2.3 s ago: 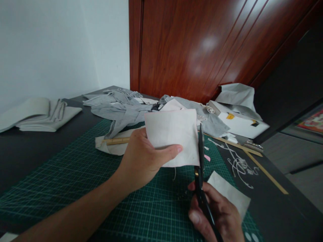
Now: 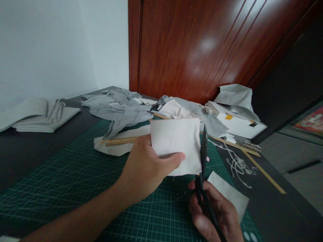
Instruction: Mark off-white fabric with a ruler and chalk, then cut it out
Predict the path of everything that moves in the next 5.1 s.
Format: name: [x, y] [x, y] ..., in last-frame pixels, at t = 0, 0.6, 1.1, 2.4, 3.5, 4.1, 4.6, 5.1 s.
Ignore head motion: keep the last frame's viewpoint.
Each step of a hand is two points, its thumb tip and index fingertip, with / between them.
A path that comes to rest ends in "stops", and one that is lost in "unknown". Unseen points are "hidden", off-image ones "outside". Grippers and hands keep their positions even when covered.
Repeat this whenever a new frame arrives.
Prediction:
right hand: [195, 220]/[188, 188] [196, 223]/[188, 189] [193, 217]/[189, 189] [184, 211]/[188, 190] [185, 210]/[188, 189] [183, 209]/[187, 191] [185, 212]/[187, 189] [187, 207]/[188, 188]

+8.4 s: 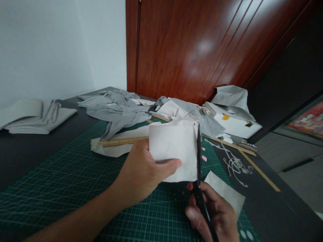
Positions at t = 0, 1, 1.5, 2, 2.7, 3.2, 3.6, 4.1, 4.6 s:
off-white fabric square (trimmed): [174, 152] [175, 154] [175, 154] [175, 155] [176, 155] [176, 156] [176, 157] stops
left hand: [179, 160]/[175, 148] [180, 162]/[180, 150] [180, 162]/[180, 150] [180, 164]/[181, 152] [180, 165]/[179, 151] [180, 165]/[180, 151] [181, 167]/[181, 153] [180, 167]/[182, 153] [182, 169]/[183, 156]
right hand: [181, 208]/[186, 189] [182, 204]/[187, 189] [182, 205]/[186, 190] [183, 206]/[187, 188] [182, 203]/[187, 190] [182, 203]/[187, 190] [183, 200]/[188, 192] stops

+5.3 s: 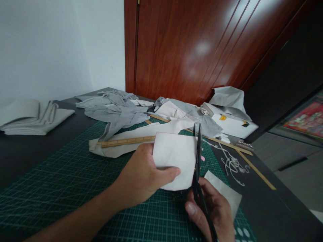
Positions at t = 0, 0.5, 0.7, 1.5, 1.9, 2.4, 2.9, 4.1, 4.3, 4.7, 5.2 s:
off-white fabric square (trimmed): [176, 160] [176, 160] [176, 160] [173, 158] [167, 149] [170, 157] [168, 156] [158, 127] [156, 124] stops
black tailor scissors: [196, 183] [197, 183] [197, 183] [197, 178] [198, 174] [205, 173] [200, 173] [223, 162] [222, 162] [217, 159] [216, 158]
off-white fabric square: [225, 191] [225, 191] [225, 191] [225, 191] [225, 191] [225, 191] [225, 191] [225, 191] [225, 191] [226, 195] [217, 175]
left hand: [182, 170]/[182, 157] [181, 170]/[182, 156] [182, 172]/[183, 155] [181, 167]/[181, 152] [178, 159]/[177, 141] [168, 148]/[178, 140] [162, 139]/[174, 136] unknown
right hand: [183, 200]/[186, 187] [183, 197]/[186, 192] [183, 197]/[186, 191] [181, 193]/[186, 186] [184, 187]/[186, 180] [191, 183]/[192, 179] [187, 184]/[188, 174] [224, 175]/[226, 165] [224, 174]/[223, 163] [223, 170]/[219, 161] [221, 170]/[218, 164]

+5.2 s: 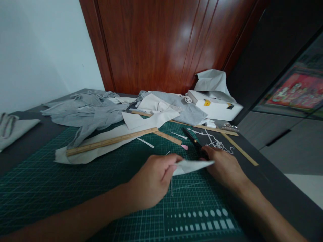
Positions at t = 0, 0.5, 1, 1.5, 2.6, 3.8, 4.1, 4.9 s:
black tailor scissors: [198, 147] [186, 148] stops
off-white fabric square: [189, 166] [160, 168] [144, 166] [150, 181] [143, 158] [142, 186] [148, 203] [153, 205]
left hand: [177, 169]/[188, 169] [154, 169]/[159, 151] [134, 170]/[142, 166] [139, 202]/[148, 179] [138, 160]/[137, 151] [137, 210]/[145, 180] [138, 223]/[155, 200] [141, 234]/[154, 224]
right hand: [203, 158]/[200, 153] [180, 155]/[177, 148] [163, 160]/[165, 156] [172, 194]/[161, 183] [162, 142]/[167, 147] [171, 176]/[156, 170] [170, 208]/[154, 209] [174, 215]/[162, 210]

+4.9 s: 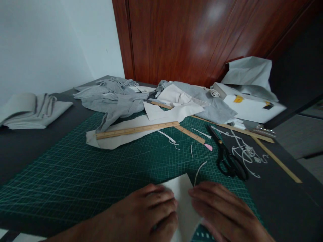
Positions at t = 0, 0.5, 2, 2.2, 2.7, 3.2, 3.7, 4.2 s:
off-white fabric square: [183, 204] [158, 174] [155, 170] [157, 174] [160, 172] stops
long wooden ruler: [139, 129] [139, 129] [139, 129] [139, 129] [150, 128] [141, 124] [140, 127] [144, 131]
left hand: [171, 230]/[182, 222] [147, 170]/[159, 154] [142, 185]/[154, 159] [143, 184]/[154, 159] [148, 138]/[151, 128] [146, 128]/[146, 129] [145, 128]/[144, 128] [145, 137]/[154, 131]
right hand: [204, 219]/[190, 209] [207, 178]/[198, 166] [164, 210]/[152, 180] [166, 202]/[175, 159] [173, 209]/[176, 178] [162, 214]/[163, 183] [169, 215]/[164, 186] [213, 170]/[204, 157]

